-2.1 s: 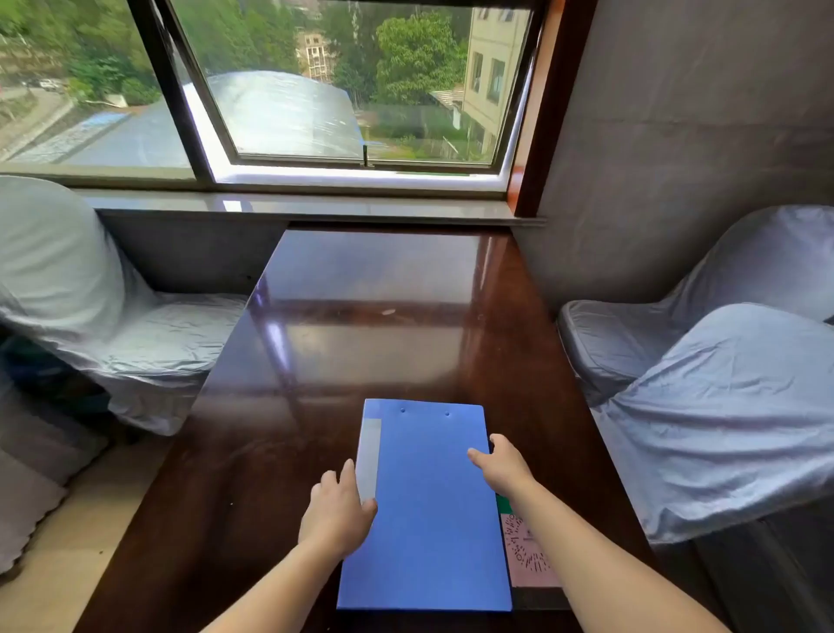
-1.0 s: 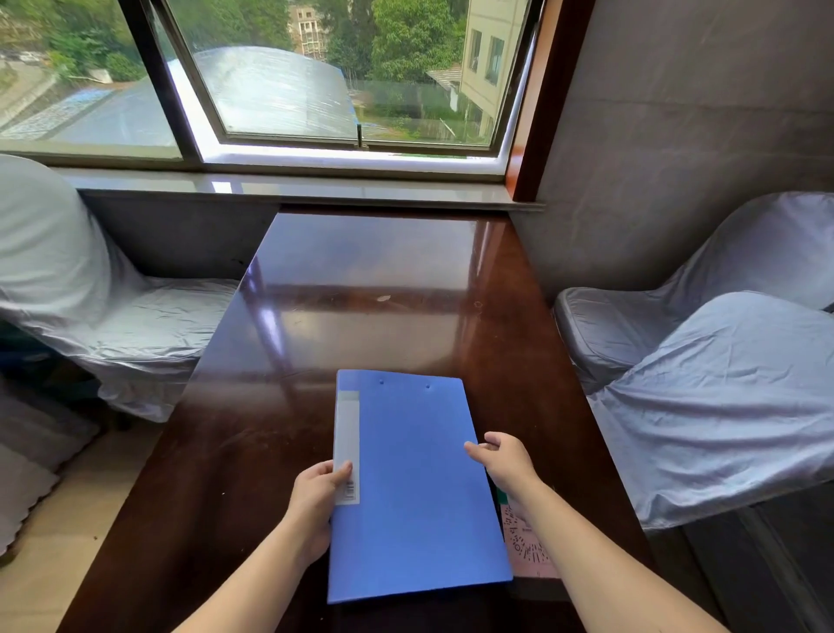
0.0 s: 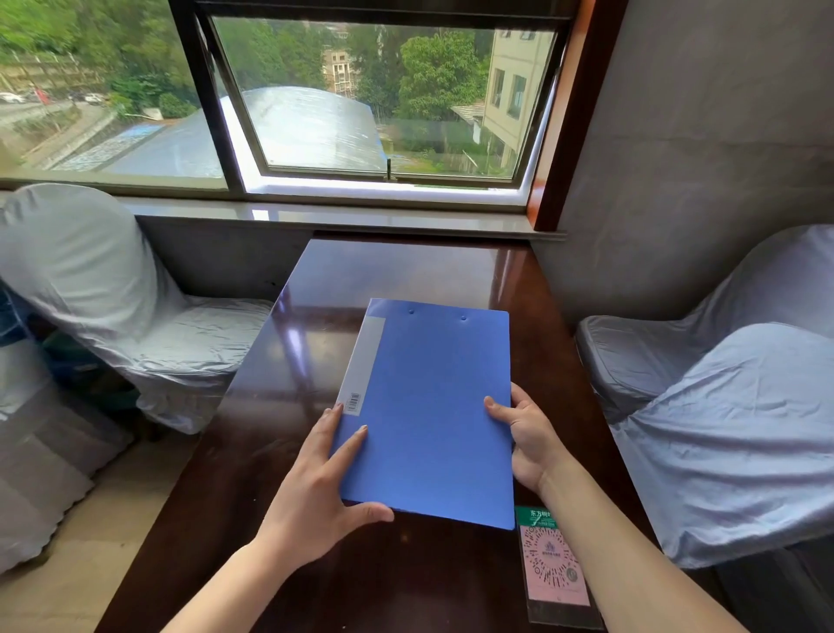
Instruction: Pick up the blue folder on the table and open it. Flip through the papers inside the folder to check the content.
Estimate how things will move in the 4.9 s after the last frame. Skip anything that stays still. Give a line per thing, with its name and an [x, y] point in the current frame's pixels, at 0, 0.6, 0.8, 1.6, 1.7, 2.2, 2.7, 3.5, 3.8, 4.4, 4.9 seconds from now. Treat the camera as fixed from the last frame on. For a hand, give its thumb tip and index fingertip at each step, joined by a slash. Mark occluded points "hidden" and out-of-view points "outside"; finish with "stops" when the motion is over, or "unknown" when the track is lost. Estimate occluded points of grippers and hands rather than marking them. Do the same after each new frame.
blue folder: [430, 407] [421, 389] [416, 386] [358, 407] [354, 415] [365, 406] [374, 375] [339, 359] [342, 359] [319, 327] [336, 333]
orange-bordered menu sheet: hidden hidden hidden hidden hidden hidden [408, 392] [431, 324] [434, 321] [420, 315] [428, 324]
left hand: [393, 511]/[358, 429] [370, 474]/[350, 427] [359, 463]/[345, 423] [402, 453]/[401, 429] [413, 452]/[398, 420] [377, 446]/[383, 415] [332, 424]/[340, 386] [331, 423]/[331, 392] [347, 436]/[337, 420] [336, 427]/[339, 430] [331, 431]/[332, 433]
right hand: [484, 400]/[478, 384] [502, 354]/[442, 367] [507, 344]/[427, 360] [421, 375]/[381, 389] [424, 389]/[380, 402] [442, 383]/[395, 392] [397, 403]/[393, 390] [457, 355]/[461, 336] [463, 353]/[462, 333] [496, 355]/[509, 336] [496, 368]/[507, 340]

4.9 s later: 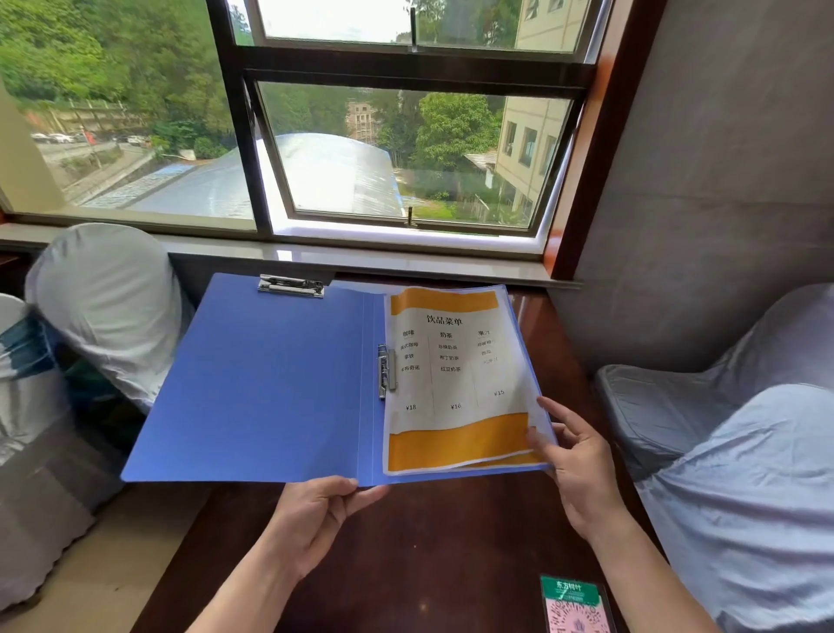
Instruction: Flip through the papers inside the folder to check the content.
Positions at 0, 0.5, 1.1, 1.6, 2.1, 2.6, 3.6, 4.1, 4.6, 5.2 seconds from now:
blue folder: [365, 385] [364, 379] [380, 387] [401, 387] [380, 377] [379, 378] [408, 383] [400, 384] [391, 384] [391, 386]
orange-bordered menu sheet: [456, 378] [455, 377] [427, 348] [380, 358] [347, 369] [347, 366] [343, 376] hidden hidden hidden
orange-bordered menu sheet: hidden hidden [488, 367] [510, 389] [480, 367] [483, 366] [430, 350] [395, 370] [353, 375] [358, 375]
menu sheet with drink pictures and blank back: hidden hidden hidden hidden hidden hidden [532, 374] [519, 371] [505, 368] [482, 369]
left hand: [355, 486]/[357, 491] [351, 480]/[354, 487] [377, 489]/[379, 489] [399, 486]/[407, 448] [376, 478]/[373, 424] [384, 473]/[378, 421] [398, 481]/[393, 422] unknown
right hand: [526, 428]/[536, 399] [520, 421]/[516, 420] [423, 395]/[420, 403] [339, 406]/[341, 408] [472, 432]/[482, 391] [491, 452]/[517, 401] [400, 430]/[416, 380] [322, 466]/[311, 427] [438, 449]/[458, 395] [460, 464]/[514, 393]

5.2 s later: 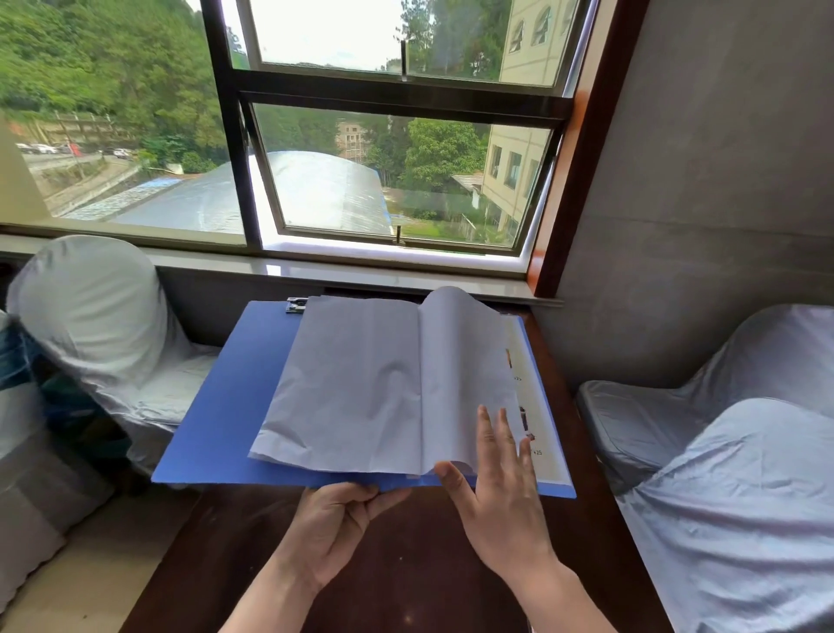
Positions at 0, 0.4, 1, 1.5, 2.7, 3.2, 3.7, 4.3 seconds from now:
blue folder: [380, 395] [391, 398] [386, 400] [399, 403] [373, 411] [365, 415] [363, 419] [369, 425]
orange-bordered menu sheet: [349, 385] [339, 388] [316, 396] hidden hidden hidden hidden hidden
menu sheet with drink pictures and blank back: [467, 378] [431, 366] [399, 374] [354, 378] [326, 398] [322, 404] [319, 407] [329, 410]
left hand: [378, 497]/[379, 442] [382, 497]/[394, 467] [371, 508]/[373, 454] [378, 507]/[375, 441] [336, 513]/[333, 452] [328, 518]/[329, 456] [324, 518]/[326, 456] [283, 473]/[350, 464]
right hand: [446, 468]/[497, 402] [369, 474]/[409, 391] [409, 432]/[431, 371] [366, 436]/[374, 391] [527, 395]/[524, 403] [516, 400]/[498, 406] [512, 403]/[491, 402] [508, 409]/[487, 412]

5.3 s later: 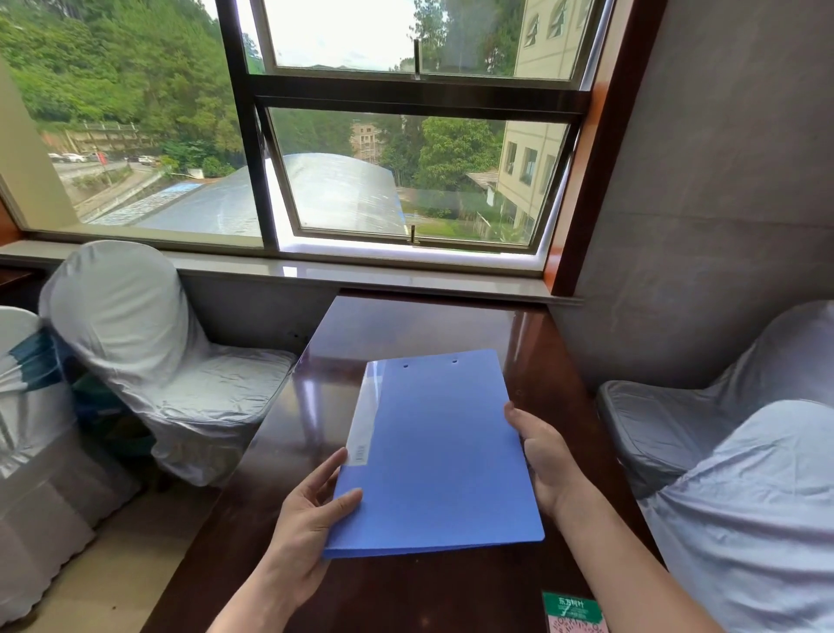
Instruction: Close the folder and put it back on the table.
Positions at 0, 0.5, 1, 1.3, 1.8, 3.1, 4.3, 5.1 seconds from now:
blue folder: [437, 452] [432, 463] [427, 506] [424, 514] [420, 521] [444, 581] [458, 586] [458, 586]
pink and green QR code card: [575, 617] [575, 617] [575, 617] [575, 617] [575, 617] outside outside outside
left hand: [364, 500]/[351, 453] [371, 493]/[377, 475] [371, 528]/[360, 528] [372, 531]/[362, 531] [376, 541]/[369, 524] outside/[430, 607] outside/[443, 614] outside/[444, 608]
right hand: [505, 413]/[480, 417] [491, 444]/[479, 433] [474, 487]/[464, 482] [471, 499]/[464, 500] [470, 514]/[474, 512] [569, 630]/[560, 591] outside outside

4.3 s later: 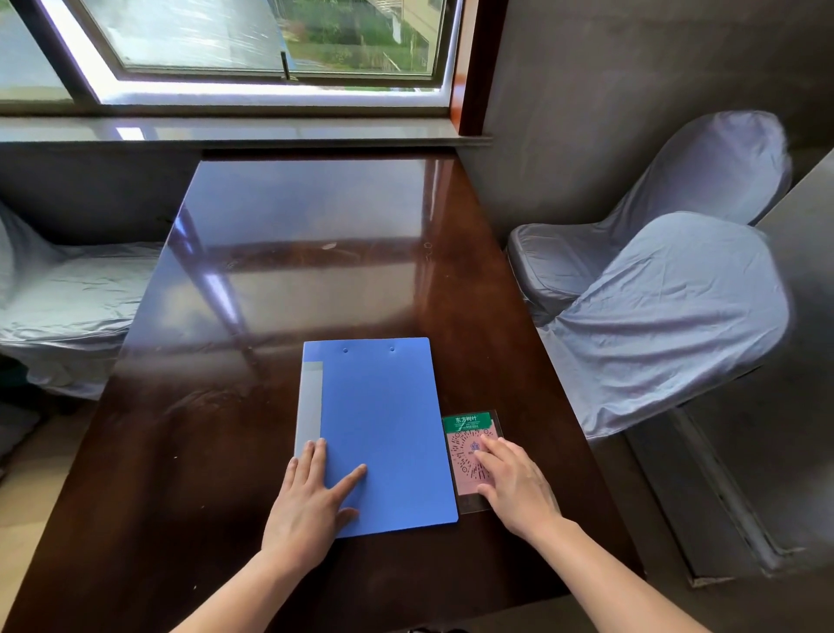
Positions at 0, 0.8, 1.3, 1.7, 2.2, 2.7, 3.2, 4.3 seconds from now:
left hand: [357, 499]/[361, 454] [358, 493]/[362, 448] [357, 493]/[361, 449] [358, 493]/[363, 449] [358, 494]/[365, 453] [358, 494]/[365, 452] [358, 494]/[365, 452] [332, 441]/[325, 390]
right hand: [476, 479]/[475, 441] [476, 480]/[476, 443] [475, 479]/[475, 443] [475, 478]/[474, 441] [476, 477]/[475, 441] [475, 481]/[476, 445] [475, 480]/[476, 443] [436, 408]/[439, 370]

